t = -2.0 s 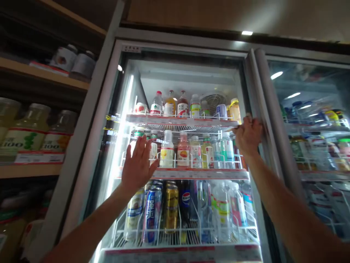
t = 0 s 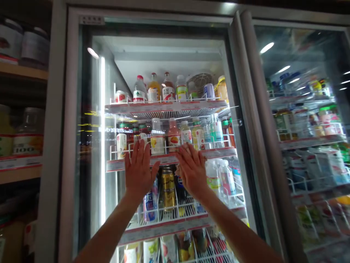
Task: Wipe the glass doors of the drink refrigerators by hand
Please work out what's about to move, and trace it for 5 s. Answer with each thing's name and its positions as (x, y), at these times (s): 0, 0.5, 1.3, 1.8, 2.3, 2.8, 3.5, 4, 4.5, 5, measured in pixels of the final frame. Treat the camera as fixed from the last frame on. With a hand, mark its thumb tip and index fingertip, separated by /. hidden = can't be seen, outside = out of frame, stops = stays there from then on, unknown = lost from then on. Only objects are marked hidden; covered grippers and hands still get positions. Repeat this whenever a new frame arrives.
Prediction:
small crumpled wiping cloth: (186, 155) (195, 156) (193, 166) (197, 175) (212, 177) (228, 175) (184, 183) (203, 166) (218, 160) (222, 151)
left hand: (159, 162)/(150, 144) (161, 168)/(152, 152) (161, 173)/(153, 157) (160, 180)/(153, 165) (159, 182)/(153, 167) (156, 188)/(151, 173) (155, 192)/(149, 178) (154, 191)/(148, 176) (153, 190)/(145, 176) (153, 191)/(145, 176)
right hand: (193, 160)/(187, 146) (197, 164)/(193, 150) (200, 176)/(196, 161) (200, 183)/(196, 168) (205, 183)/(204, 168) (219, 181)/(222, 166) (192, 190)/(187, 175) (201, 175)/(198, 160) (208, 163)/(208, 147) (211, 155)/(212, 139)

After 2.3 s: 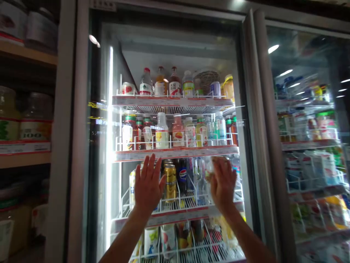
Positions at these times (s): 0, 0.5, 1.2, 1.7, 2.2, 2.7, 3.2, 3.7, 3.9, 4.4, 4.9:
small crumpled wiping cloth: (215, 170) (231, 169) (189, 175) (207, 160) (222, 155) (227, 146) (224, 143) (207, 137) (170, 148) (143, 165) (111, 176)
left hand: (164, 173)/(161, 158) (161, 178)/(159, 163) (160, 182)/(156, 168) (159, 181)/(156, 166) (158, 180)/(152, 166) (158, 181)/(152, 166) (158, 181)/(153, 166) (148, 171)/(140, 155) (148, 171)/(140, 155) (122, 190)/(114, 173) (73, 218)/(62, 199)
right hand: (208, 176)/(208, 162) (221, 175)/(226, 161) (196, 182)/(192, 168) (205, 168)/(203, 154) (213, 157)/(213, 142) (215, 150)/(218, 135) (215, 147)/(217, 132) (203, 142)/(206, 127) (174, 156)/(168, 142) (144, 171)/(132, 159) (114, 189)/(96, 182)

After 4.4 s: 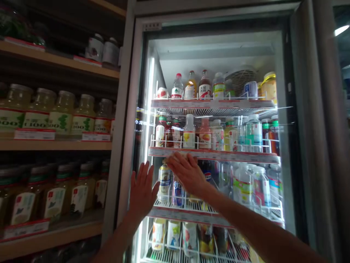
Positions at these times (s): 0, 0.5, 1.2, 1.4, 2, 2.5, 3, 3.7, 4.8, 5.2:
small crumpled wiping cloth: (176, 161) (151, 166) (207, 126) (243, 124) (265, 120) (272, 113) (267, 121) (223, 133) (270, 147) (277, 154)
left hand: (157, 179)/(154, 164) (125, 193)/(120, 177) (165, 151)/(160, 135) (184, 144)/(178, 128) (189, 142)/(181, 126) stops
right hand: (176, 166)/(167, 154) (152, 177)/(141, 169) (202, 135)/(196, 122) (239, 135)/(235, 122) (252, 121)/(255, 108) (259, 115)/(263, 101) (253, 122)/(256, 108) (227, 140)/(222, 126) (257, 150)/(262, 135) (259, 154)/(265, 140)

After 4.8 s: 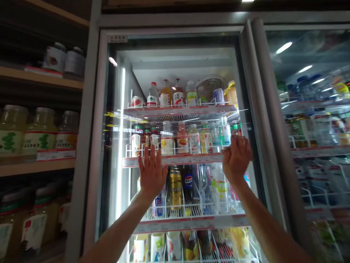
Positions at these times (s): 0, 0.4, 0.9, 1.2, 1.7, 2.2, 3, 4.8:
small crumpled wiping cloth: (231, 148) (236, 154) (231, 162) (227, 166) (229, 167) (224, 180) (196, 180) (139, 131)
left hand: (166, 164)/(160, 148) (167, 170)/(161, 155) (167, 171)/(162, 155) (167, 173)/(163, 158) unknown
right hand: (222, 152)/(224, 138) (224, 156)/(227, 142) (224, 164)/(228, 150) (217, 168)/(219, 154) (218, 171)/(220, 156) (218, 186)/(222, 172) (205, 212)/(204, 182) (211, 131)/(214, 116)

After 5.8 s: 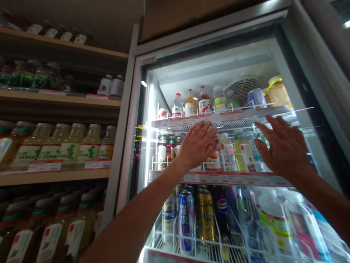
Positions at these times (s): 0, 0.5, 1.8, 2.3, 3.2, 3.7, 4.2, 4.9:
small crumpled wiping cloth: (211, 136) (191, 132) (239, 140) (240, 140) (281, 142) (226, 145) (224, 183) (153, 169)
left hand: (207, 140)/(208, 127) (195, 137)/(195, 125) (239, 143)/(239, 132) (244, 143)/(243, 131) (296, 155)/(294, 140) (242, 162)/(239, 146) (223, 189)/(226, 173) (165, 178)/(159, 161)
right hand: (255, 138)/(255, 124) (255, 138)/(255, 123) (261, 138)/(258, 123) (278, 133)/(277, 117) outside/(342, 109) (291, 149)/(282, 131) (265, 166)/(256, 149) (266, 168)/(260, 150)

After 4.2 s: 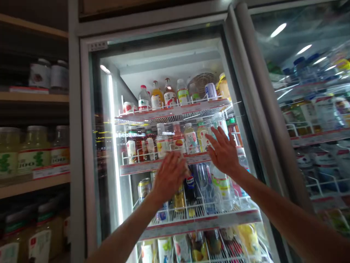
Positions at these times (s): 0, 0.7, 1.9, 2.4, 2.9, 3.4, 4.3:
small crumpled wiping cloth: (181, 165) (119, 165) (120, 184) (171, 218) (166, 190) (191, 179) (232, 193)
left hand: (180, 170)/(182, 158) (133, 171)/(124, 157) (132, 190)/(125, 177) (163, 220)/(171, 207) (173, 203)/(176, 188) (195, 194)/(198, 180) (232, 198)/(240, 189)
right hand: (208, 148)/(204, 136) (209, 149)/(206, 137) (211, 156)/(207, 142) (220, 180)/(218, 167) (221, 181)/(218, 168) (223, 181)/(218, 168) (253, 183)/(249, 165)

